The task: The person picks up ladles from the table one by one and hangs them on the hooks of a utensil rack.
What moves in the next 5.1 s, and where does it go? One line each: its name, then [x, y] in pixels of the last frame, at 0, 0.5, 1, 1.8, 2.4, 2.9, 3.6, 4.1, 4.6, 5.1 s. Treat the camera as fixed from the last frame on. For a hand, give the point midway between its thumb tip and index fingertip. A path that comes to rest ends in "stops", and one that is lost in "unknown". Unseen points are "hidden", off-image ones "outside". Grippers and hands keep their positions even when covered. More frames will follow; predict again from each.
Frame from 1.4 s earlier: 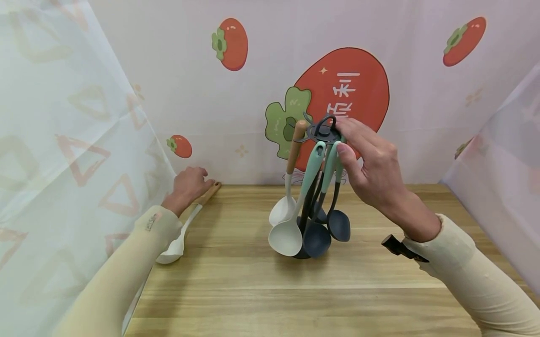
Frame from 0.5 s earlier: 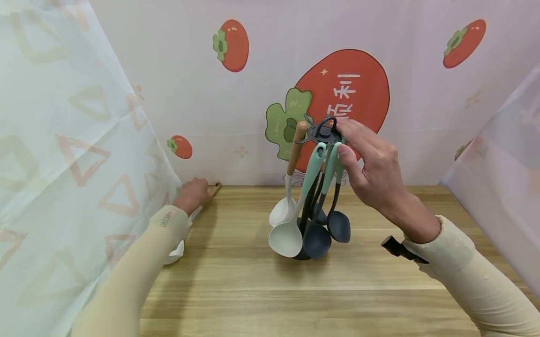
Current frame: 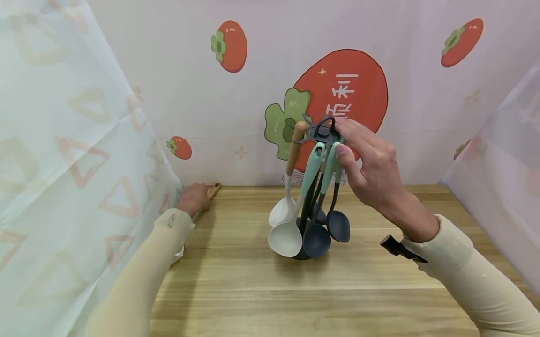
white ladle with wooden handle: [193, 215] [193, 215] [194, 215] [193, 214] [192, 210] [196, 206] [211, 198] [221, 196] [232, 193] [244, 191]
left hand: [199, 202] [198, 204] [198, 205] [196, 203] [198, 203] [204, 199] [218, 192] [226, 189] [237, 186] [251, 187]

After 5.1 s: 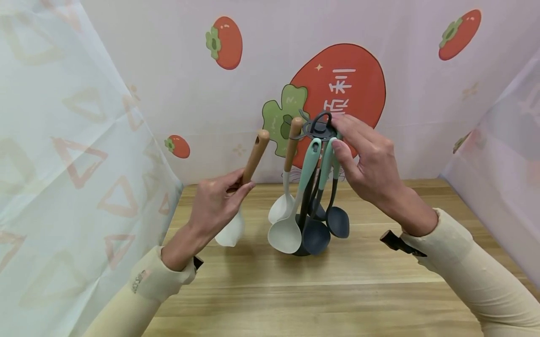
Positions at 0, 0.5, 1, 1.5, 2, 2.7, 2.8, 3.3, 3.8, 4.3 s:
white ladle with wooden handle: [241, 189] [254, 187] [261, 187] [268, 187] [273, 184] [279, 185] stops
left hand: [249, 185] [261, 187] [267, 186] [274, 184] [279, 181] stops

